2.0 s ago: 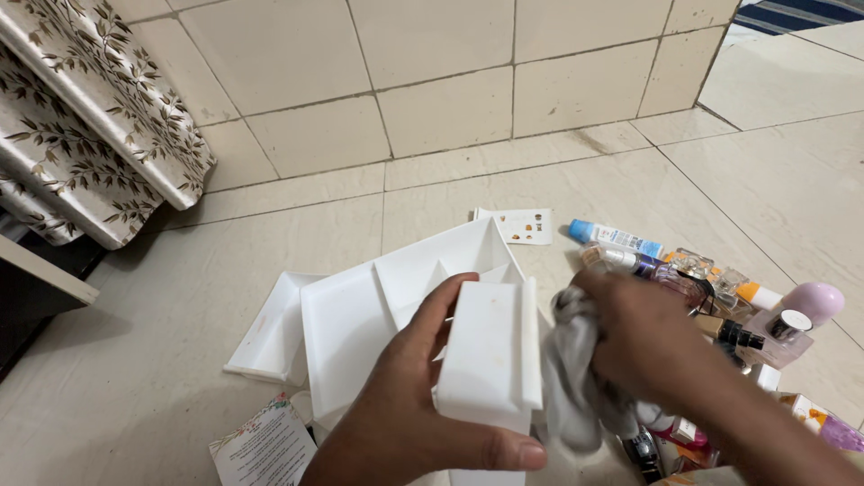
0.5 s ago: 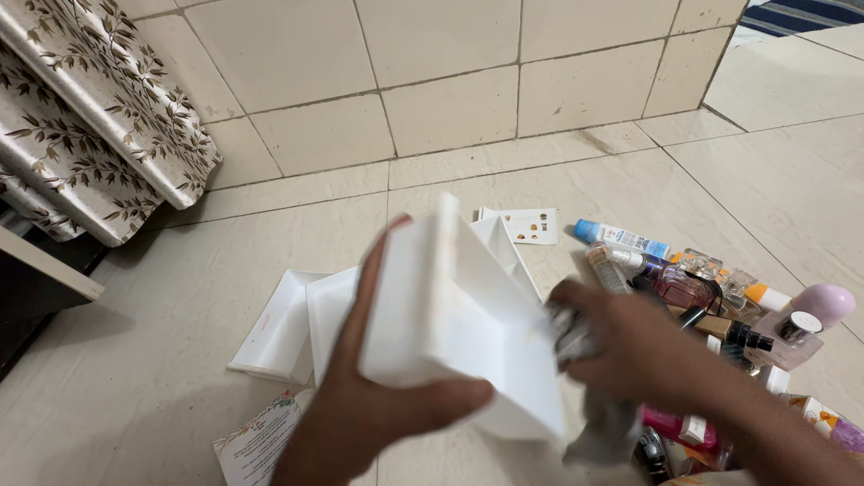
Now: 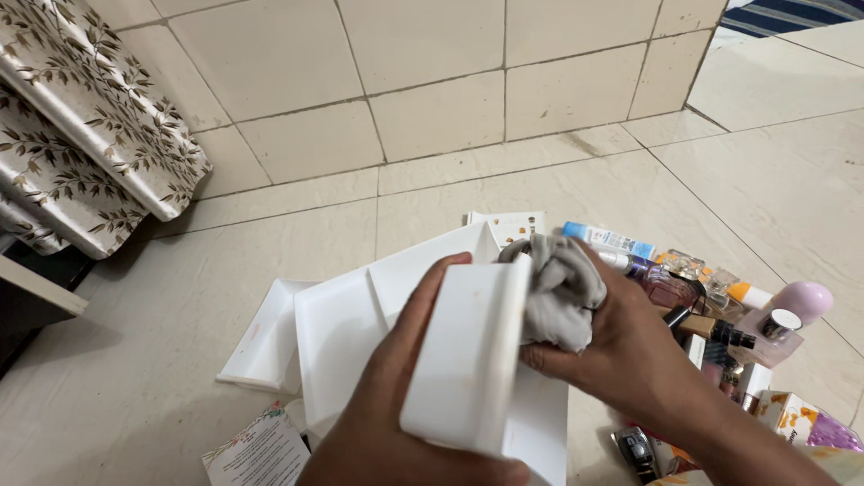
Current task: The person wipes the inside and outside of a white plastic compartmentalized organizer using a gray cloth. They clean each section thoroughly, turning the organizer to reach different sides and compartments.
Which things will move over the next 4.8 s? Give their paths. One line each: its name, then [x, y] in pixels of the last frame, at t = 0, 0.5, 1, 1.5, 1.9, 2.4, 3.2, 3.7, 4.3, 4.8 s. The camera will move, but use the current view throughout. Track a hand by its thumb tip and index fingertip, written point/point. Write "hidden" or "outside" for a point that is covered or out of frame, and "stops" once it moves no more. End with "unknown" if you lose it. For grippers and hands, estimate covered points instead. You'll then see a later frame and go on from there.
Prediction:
small white plastic drawer: [486, 378] [500, 381] [506, 348] [501, 350] [507, 357] [485, 361] [486, 346] [464, 367] [474, 342] [431, 362]
gray cloth: [556, 290] [537, 309] [569, 275] [572, 282] [582, 284] [566, 305] [608, 255] [531, 339] [553, 292] [585, 296]
left hand: [534, 466]/[469, 257] [500, 376]/[477, 314] [501, 394]/[485, 301] [496, 391]/[481, 295] [493, 389]/[479, 285] [493, 386]/[475, 299] [438, 381]/[426, 280] [474, 390]/[451, 329] [453, 367]/[433, 302] [392, 302]/[385, 299]
right hand: [516, 353]/[514, 286] [508, 347]/[511, 280] [558, 284]/[535, 261] [563, 310]/[541, 283] [554, 299]/[548, 275] [550, 334]/[545, 267] [570, 305]/[579, 238] [508, 359]/[519, 284] [537, 311]/[520, 284] [591, 245]/[561, 260]

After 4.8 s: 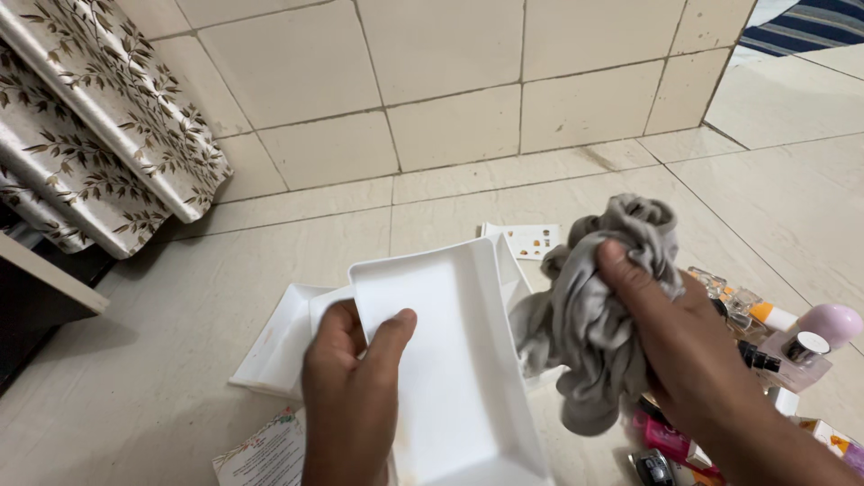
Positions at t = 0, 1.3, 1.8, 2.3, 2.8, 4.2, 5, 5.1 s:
small white plastic drawer: [445, 371] [457, 373] [431, 344] [473, 380] [450, 350] [495, 365] [487, 361] [495, 351]
gray cloth: [601, 308] [507, 333] [469, 404] [517, 346] [495, 430] [601, 268] [562, 264] [604, 257]
left hand: [407, 310]/[400, 307] [458, 329]/[489, 321] [392, 303]/[453, 300] [460, 324]/[483, 316] [415, 310]/[436, 314] [478, 377]/[462, 317] [468, 391]/[469, 330] [472, 388]/[467, 325]
right hand: [607, 257]/[576, 272] [514, 372]/[508, 312] [478, 448]/[451, 410] [506, 400]/[487, 318] [501, 457]/[467, 428] [589, 280]/[593, 266] [558, 283]/[561, 246] [587, 255]/[590, 232]

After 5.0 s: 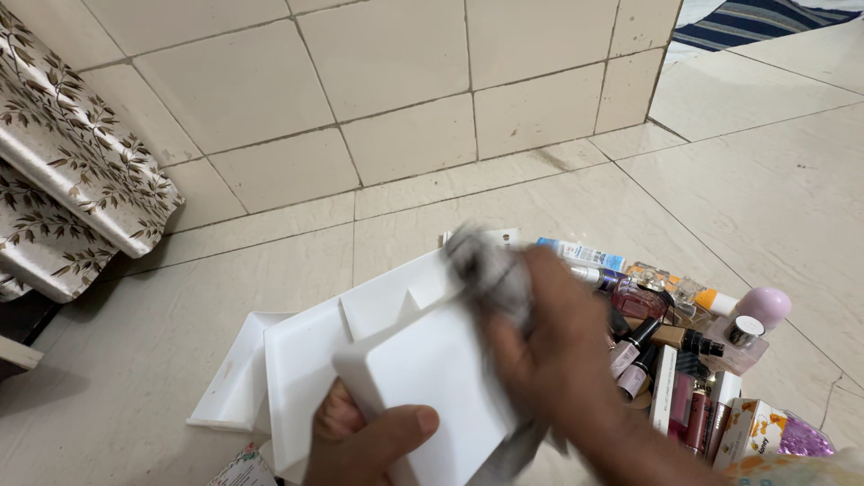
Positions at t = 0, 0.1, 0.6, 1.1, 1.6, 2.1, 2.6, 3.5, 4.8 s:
small white plastic drawer: [435, 385] [442, 373] [424, 363] [400, 348] [435, 375] [465, 347] [476, 316] [455, 349] [448, 303]
gray cloth: [493, 283] [537, 271] [521, 294] [506, 295] [537, 312] [580, 380] [569, 345] [576, 284] [397, 360]
left hand: [415, 419]/[417, 353] [419, 416]/[415, 349] [410, 413]/[408, 336] [373, 400]/[371, 330] [418, 445]/[408, 366] [487, 480]/[474, 474] [480, 407]/[486, 377] [418, 366]/[413, 330] [352, 355]/[365, 322]
right hand: [491, 302]/[491, 265] [521, 270]/[523, 247] [511, 284]/[515, 259] [497, 295]/[509, 268] [523, 266]/[518, 252] [528, 260]/[521, 308] [555, 246]/[529, 272] [661, 170]/[570, 189] [390, 427]/[380, 375]

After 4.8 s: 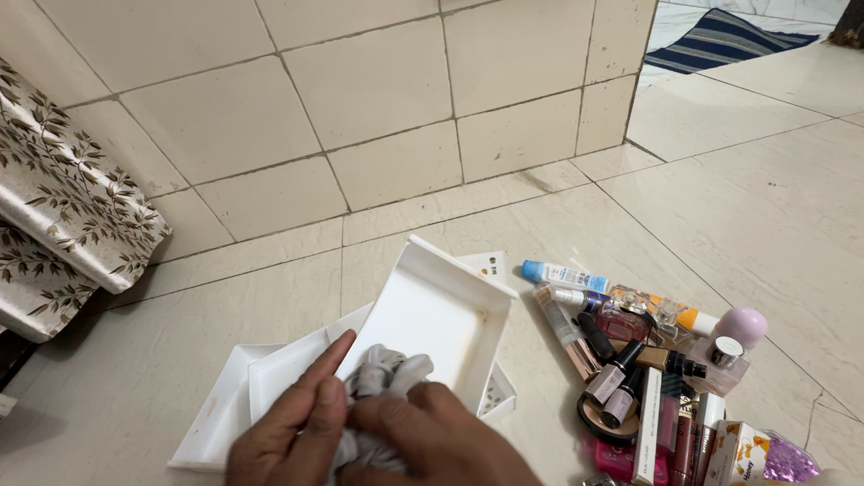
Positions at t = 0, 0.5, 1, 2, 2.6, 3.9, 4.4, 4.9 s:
small white plastic drawer: [432, 331] [447, 349] [431, 324] [424, 349] [421, 412] [441, 359] [439, 403] [453, 374]
gray cloth: [381, 392] [397, 398] [393, 402] [394, 415] [434, 371] [410, 443] [437, 371] [426, 416]
left hand: [337, 387]/[350, 352] [352, 393]/[363, 353] [348, 386]/[355, 349] [363, 374]/[372, 332] [378, 381]/[388, 343] [378, 381]/[396, 346] [386, 390]/[400, 349] [389, 386]/[400, 345]
right hand: [374, 461]/[364, 408] [360, 459]/[356, 409] [394, 454]/[392, 428] [414, 472]/[398, 390] [450, 407]/[443, 360] outside/[409, 426] [454, 400]/[449, 349] [434, 454]/[425, 413]

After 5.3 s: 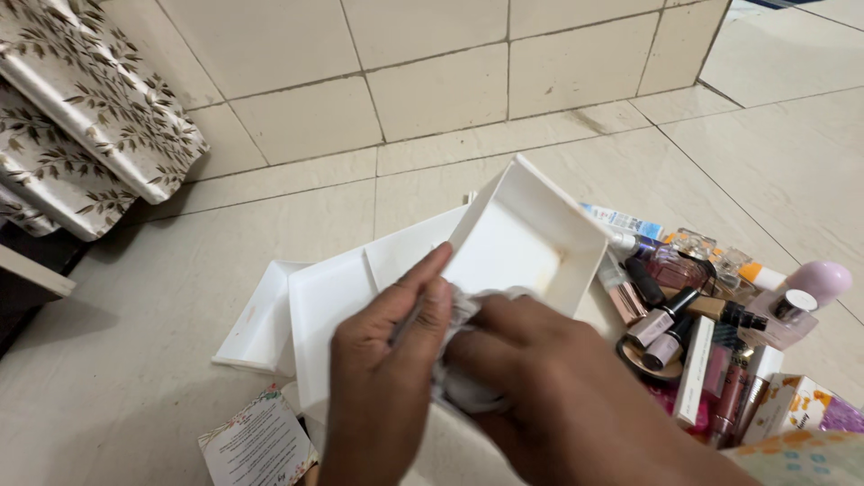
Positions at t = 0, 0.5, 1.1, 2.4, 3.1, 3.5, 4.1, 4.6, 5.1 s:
small white plastic drawer: [510, 270] [510, 311] [505, 322] [515, 315] [466, 266] [501, 334] [487, 319] [474, 306] [482, 336]
gray cloth: [470, 348] [498, 271] [506, 307] [504, 318] [653, 215] [579, 244] [483, 325] [573, 267] [558, 285]
left hand: [441, 284]/[449, 256] [450, 285]/[457, 249] [442, 296]/[449, 271] [462, 301]/[461, 270] [384, 277]/[383, 229] [487, 345]/[434, 249] [494, 363]/[469, 283] [449, 328]/[415, 255] [485, 377]/[430, 237]
right hand: [476, 380]/[463, 335] [515, 312]/[510, 267] [535, 343]/[522, 261] [488, 358]/[487, 249] [656, 193]/[648, 182] [553, 281]/[559, 230] [496, 353]/[484, 262] [543, 267]/[544, 243] [526, 312]/[521, 263]

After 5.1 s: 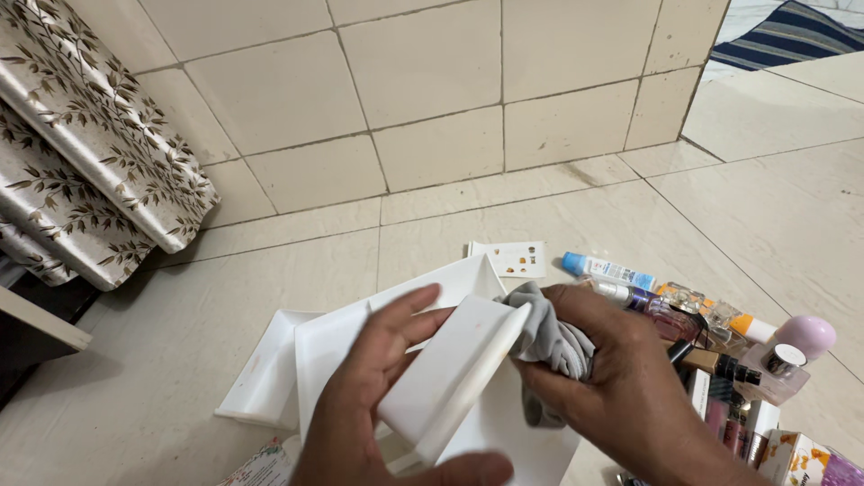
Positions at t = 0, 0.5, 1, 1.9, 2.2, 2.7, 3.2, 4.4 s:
small white plastic drawer: [479, 398] [466, 424] [427, 405] [454, 419] [390, 373] [450, 413] [452, 415] [445, 386]
gray cloth: [551, 344] [481, 370] [496, 363] [492, 344] [482, 363] [501, 362] [508, 341] [584, 293]
left hand: [480, 445]/[429, 303] [436, 401]/[409, 306] [396, 379]/[365, 299] [439, 391]/[428, 345] [352, 389]/[344, 334] [445, 406]/[382, 303] [418, 380]/[405, 351] [392, 344]/[381, 341]
right hand: [521, 371]/[516, 322] [497, 379]/[480, 320] [509, 360]/[499, 304] [518, 371]/[518, 288] [463, 403]/[481, 325] [510, 372]/[484, 323] [516, 362]/[494, 292] [585, 294]/[588, 242]

